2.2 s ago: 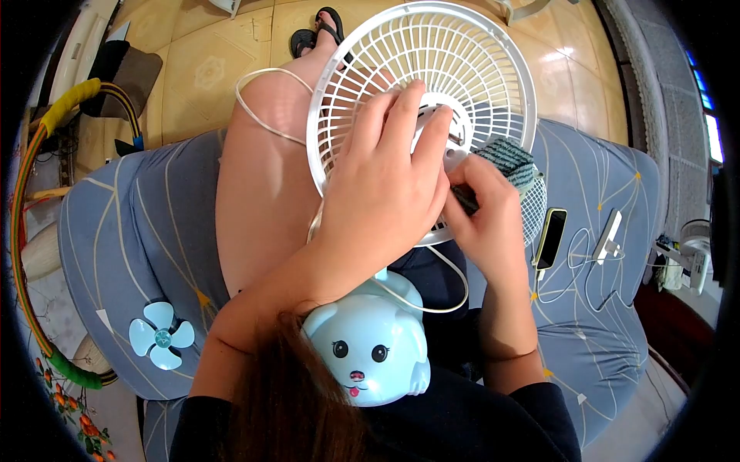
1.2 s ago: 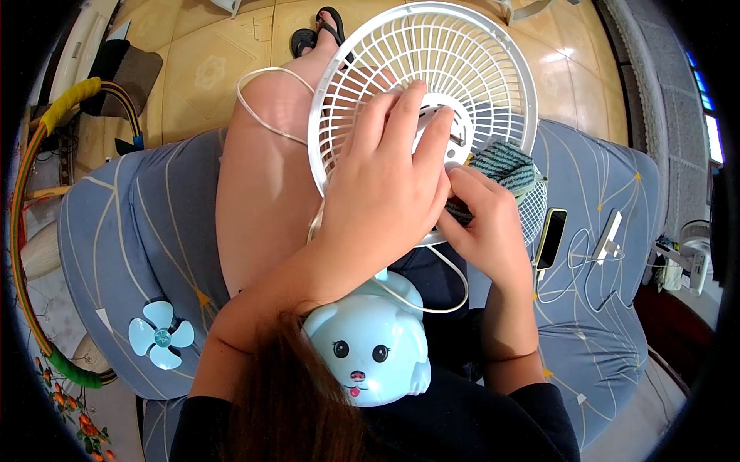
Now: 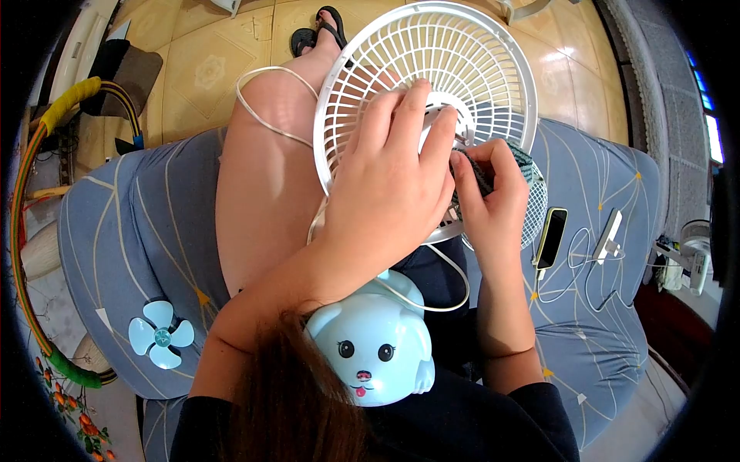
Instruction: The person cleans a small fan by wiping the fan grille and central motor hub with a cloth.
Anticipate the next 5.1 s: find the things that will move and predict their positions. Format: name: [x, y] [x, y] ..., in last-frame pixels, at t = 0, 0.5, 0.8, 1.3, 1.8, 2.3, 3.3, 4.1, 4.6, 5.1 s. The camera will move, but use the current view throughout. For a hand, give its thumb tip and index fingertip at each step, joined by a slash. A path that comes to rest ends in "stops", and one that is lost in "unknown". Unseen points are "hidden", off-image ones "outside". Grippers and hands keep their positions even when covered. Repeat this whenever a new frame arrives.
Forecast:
green striped cloth: [505, 167] [504, 167] [505, 167] [505, 166] [508, 165] [512, 169] [498, 178] [487, 193] [482, 169] [481, 173]
right hand: [450, 159]/[464, 161] [449, 159]/[464, 161] [449, 160]/[463, 159] [444, 163]/[460, 161] [444, 165]/[463, 162] [449, 168]/[465, 164] [449, 195]/[459, 172] [464, 197]/[475, 173] [403, 169]/[411, 144] [403, 186]/[401, 161]

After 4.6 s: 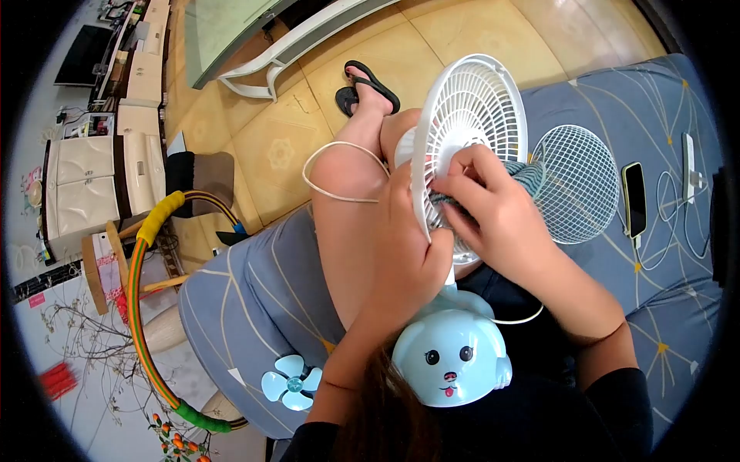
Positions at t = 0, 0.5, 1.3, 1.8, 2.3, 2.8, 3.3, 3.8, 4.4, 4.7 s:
green striped cloth: [512, 181] [514, 184] [503, 161] [487, 144] [492, 165] [512, 161] [564, 163] [558, 177] [510, 191] [504, 192]
left hand: [423, 229]/[417, 159] [430, 232]/[417, 167] [427, 231]/[417, 161] [419, 232]/[416, 161] [426, 232]/[414, 160] [429, 233]/[420, 166] [427, 232]/[406, 167] [425, 230]/[413, 166] [434, 238]/[414, 174] [433, 239]/[408, 171]
right hand: [446, 208]/[443, 187] [452, 222]/[442, 203] [482, 118]/[479, 102] [460, 139]/[459, 128] [452, 174]/[448, 160] [467, 216]/[456, 206] [611, 127]/[590, 114] [572, 170]/[570, 140] [478, 230]/[473, 194] [465, 232]/[455, 206]

